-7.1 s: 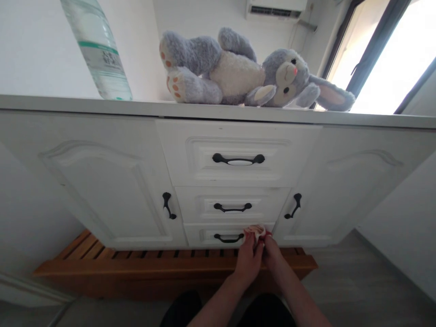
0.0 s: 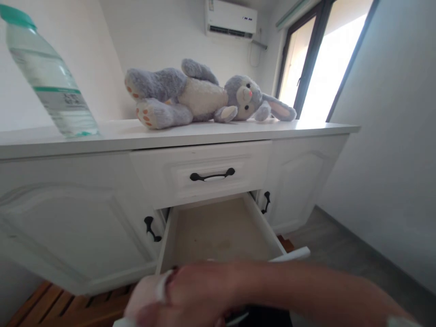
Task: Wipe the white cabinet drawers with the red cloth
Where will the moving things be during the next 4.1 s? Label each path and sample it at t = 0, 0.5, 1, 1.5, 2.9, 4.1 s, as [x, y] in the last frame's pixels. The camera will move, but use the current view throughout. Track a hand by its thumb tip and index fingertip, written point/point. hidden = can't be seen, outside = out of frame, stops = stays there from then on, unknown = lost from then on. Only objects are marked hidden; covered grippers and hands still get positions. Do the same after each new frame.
red and white cloth: [149, 298] [285, 266] [211, 243] [151, 224] [170, 242] [227, 222]
right hand: [165, 312]/[178, 325] [314, 275]/[294, 265] unknown

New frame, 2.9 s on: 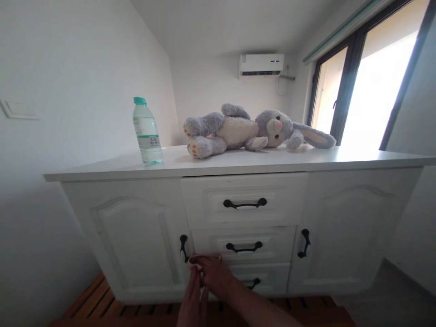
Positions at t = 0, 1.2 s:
red and white cloth: [198, 266] [255, 258]
left hand: [203, 290]/[198, 267] [264, 288]/[263, 263]
right hand: [198, 272]/[189, 262] [255, 274]/[246, 263]

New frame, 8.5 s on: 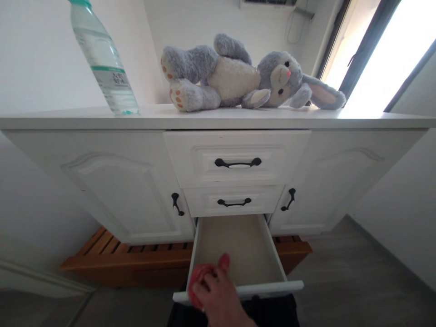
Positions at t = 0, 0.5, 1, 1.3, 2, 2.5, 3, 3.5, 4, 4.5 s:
red and white cloth: [203, 280] [306, 262] [257, 249] [190, 225] [260, 224] [244, 237] [198, 223] [219, 225] [252, 230] [209, 230]
white drawer with black handle: hidden [234, 263] [232, 228] stops
right hand: [200, 296]/[197, 289] [310, 281]/[300, 270] [265, 260]/[259, 248] [189, 242]/[187, 238] [267, 234]/[258, 228] unknown

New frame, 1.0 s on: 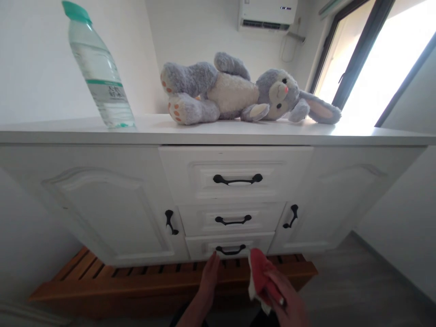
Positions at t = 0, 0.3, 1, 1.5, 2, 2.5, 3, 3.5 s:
red and white cloth: [260, 276] [185, 245] [261, 243] [243, 258] [194, 243] [217, 244] [252, 249] [205, 250]
left hand: [217, 256]/[218, 255] [182, 265]/[178, 255] [271, 257]/[265, 246] [236, 259]/[238, 260] [188, 256]/[188, 249] [219, 251]/[222, 247] unknown
right hand: [268, 290]/[261, 274] [182, 267]/[180, 260] [269, 254]/[259, 247] unknown

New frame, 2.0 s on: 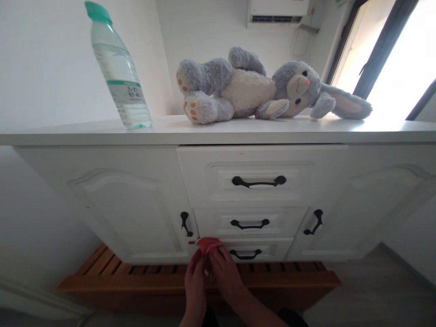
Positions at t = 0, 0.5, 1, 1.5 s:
red and white cloth: [208, 245] [231, 248] [268, 254] [219, 253]
left hand: [203, 259]/[202, 252] [234, 256]/[236, 252] unknown
right hand: [210, 266]/[206, 254] [234, 265]/[229, 254] [267, 267]/[259, 258] [219, 263]/[210, 254]

